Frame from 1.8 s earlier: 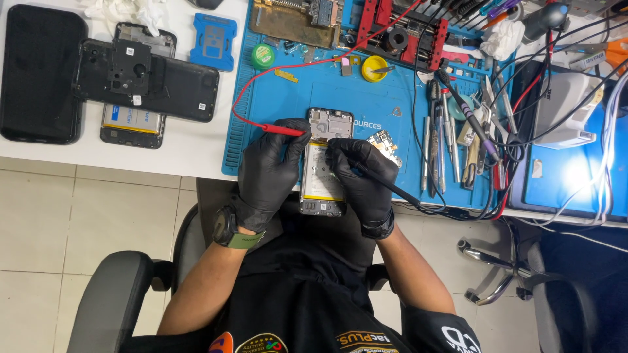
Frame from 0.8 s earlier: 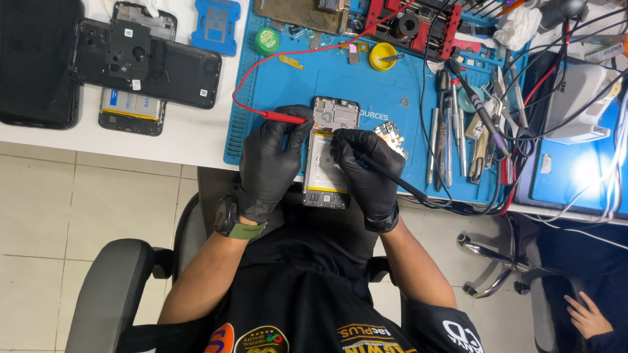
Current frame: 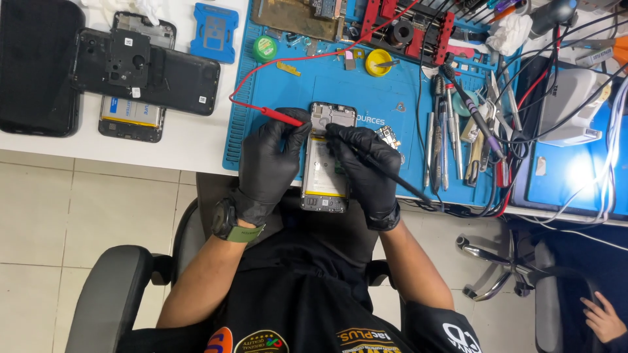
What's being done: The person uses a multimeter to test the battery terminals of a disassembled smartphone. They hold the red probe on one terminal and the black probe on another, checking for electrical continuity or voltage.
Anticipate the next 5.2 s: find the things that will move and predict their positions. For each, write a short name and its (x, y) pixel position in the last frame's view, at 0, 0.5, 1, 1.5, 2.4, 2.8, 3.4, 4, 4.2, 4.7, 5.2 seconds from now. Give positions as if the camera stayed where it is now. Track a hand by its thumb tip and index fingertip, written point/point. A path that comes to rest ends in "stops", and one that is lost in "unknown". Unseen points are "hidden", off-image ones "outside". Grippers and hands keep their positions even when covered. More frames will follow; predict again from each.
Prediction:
black multimeter probe: (389, 175) (389, 160) (389, 162) stops

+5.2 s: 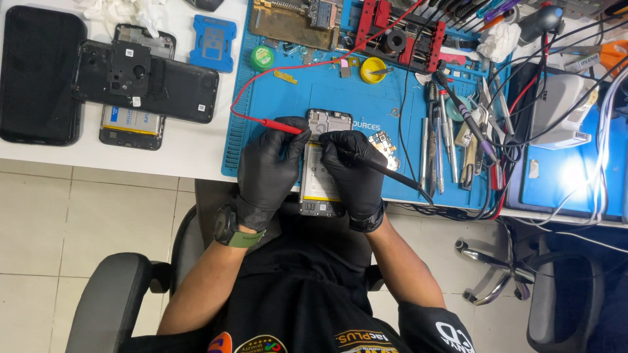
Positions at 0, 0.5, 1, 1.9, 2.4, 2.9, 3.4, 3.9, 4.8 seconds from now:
red multimeter probe: (283, 126) (283, 123) (282, 122) (281, 121) (278, 122) (278, 122) (282, 123) (282, 123) (285, 164)
black multimeter probe: (382, 170) (381, 169) (386, 169) (382, 168) (385, 168) (386, 167) (384, 168) (381, 168) (419, 247)
left hand: (304, 133)/(305, 120) (304, 130)/(305, 118) (304, 130)/(304, 116) (305, 129)/(304, 113) (304, 129)/(303, 115) (303, 131)/(301, 119) (304, 131)/(302, 116) (306, 132)/(303, 116) (323, 169)/(315, 160)
right hand: (330, 139)/(325, 139) (328, 139)/(327, 140) (328, 137)/(327, 140) (327, 138)/(324, 140) (329, 138)/(327, 140) (330, 139)/(327, 141) (329, 140)/(326, 142) (329, 137)/(326, 141) (398, 198)/(387, 155)

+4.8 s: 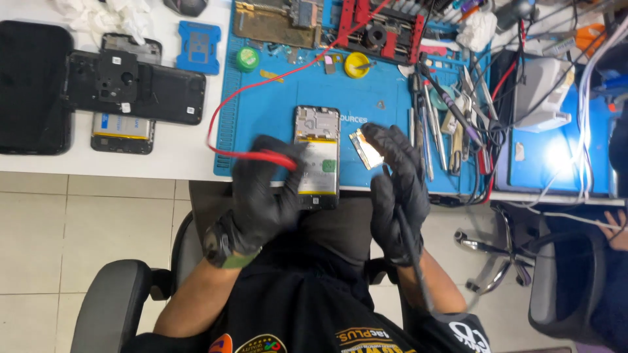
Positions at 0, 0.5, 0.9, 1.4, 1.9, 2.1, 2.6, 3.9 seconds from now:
red multimeter probe: (271, 158) (516, 278) hidden hidden hidden (524, 188) (520, 261) (256, 167)
black multimeter probe: (404, 227) hidden hidden hidden hidden hidden hidden (411, 257)
opened smartphone with white, yellow-edged battery: (316, 158) (316, 158) (316, 158) (315, 153) (309, 169) (299, 158) (310, 174) (319, 162)
left hand: (309, 160)/(301, 152) (326, 197)/(318, 174) (307, 185)/(292, 157) (315, 176)/(279, 129) (317, 179)/(284, 123) (311, 174)/(256, 137) (327, 205)/(326, 191) (285, 176)/(283, 167)
right hand: (381, 181)/(369, 141) (506, 273)/(490, 264) (438, 188)/(459, 171) (378, 155)/(392, 146) (479, 130)/(493, 131) (522, 182)/(521, 189) (512, 246)/(504, 251) (388, 247)/(384, 240)

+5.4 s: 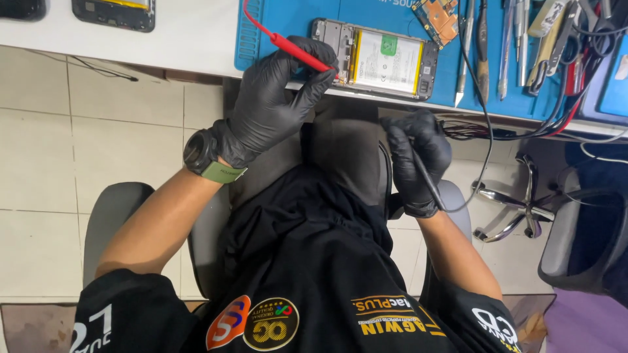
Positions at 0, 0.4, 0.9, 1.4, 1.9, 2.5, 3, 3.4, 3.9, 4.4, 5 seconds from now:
red multimeter probe: (302, 55) (300, 56) (299, 58) (352, 111) (308, 84) (293, 78) (300, 85) (242, 8) (298, 51) stops
black multimeter probe: (424, 176) (440, 176) (467, 174) (507, 173) (479, 189) (400, 209) (408, 208) (450, 175) (387, 184) stops
left hand: (329, 73)/(325, 59) (327, 73)/(322, 59) (333, 72)/(328, 54) (363, 150)/(373, 127) (355, 127)/(347, 130) (339, 106)/(345, 122) (345, 128)/(345, 119) (300, 30)/(292, 11) (331, 65)/(327, 53) stops
right hand: (392, 129)/(388, 127) (298, 142)/(289, 132) (298, 144)/(300, 134) (393, 145)/(400, 127) (434, 145)/(404, 121) (359, 179)/(407, 96) (359, 170)/(368, 106) (387, 98)/(389, 98) (358, 119)/(353, 112) stops

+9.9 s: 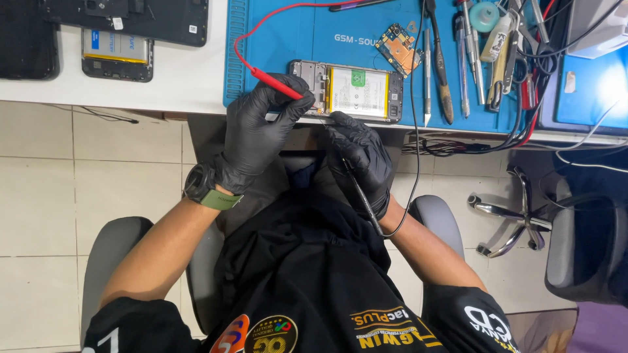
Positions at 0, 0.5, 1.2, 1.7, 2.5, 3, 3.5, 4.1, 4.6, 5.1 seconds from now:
black multimeter probe: (363, 197) (365, 196) (369, 197) (370, 196) (381, 201) stops
right hand: (329, 135)/(326, 135) (332, 135)/(327, 133) (337, 140)/(332, 137) (339, 141)/(334, 135) (352, 148)/(355, 147) (347, 143)/(343, 141) (348, 138)/(344, 138) stops

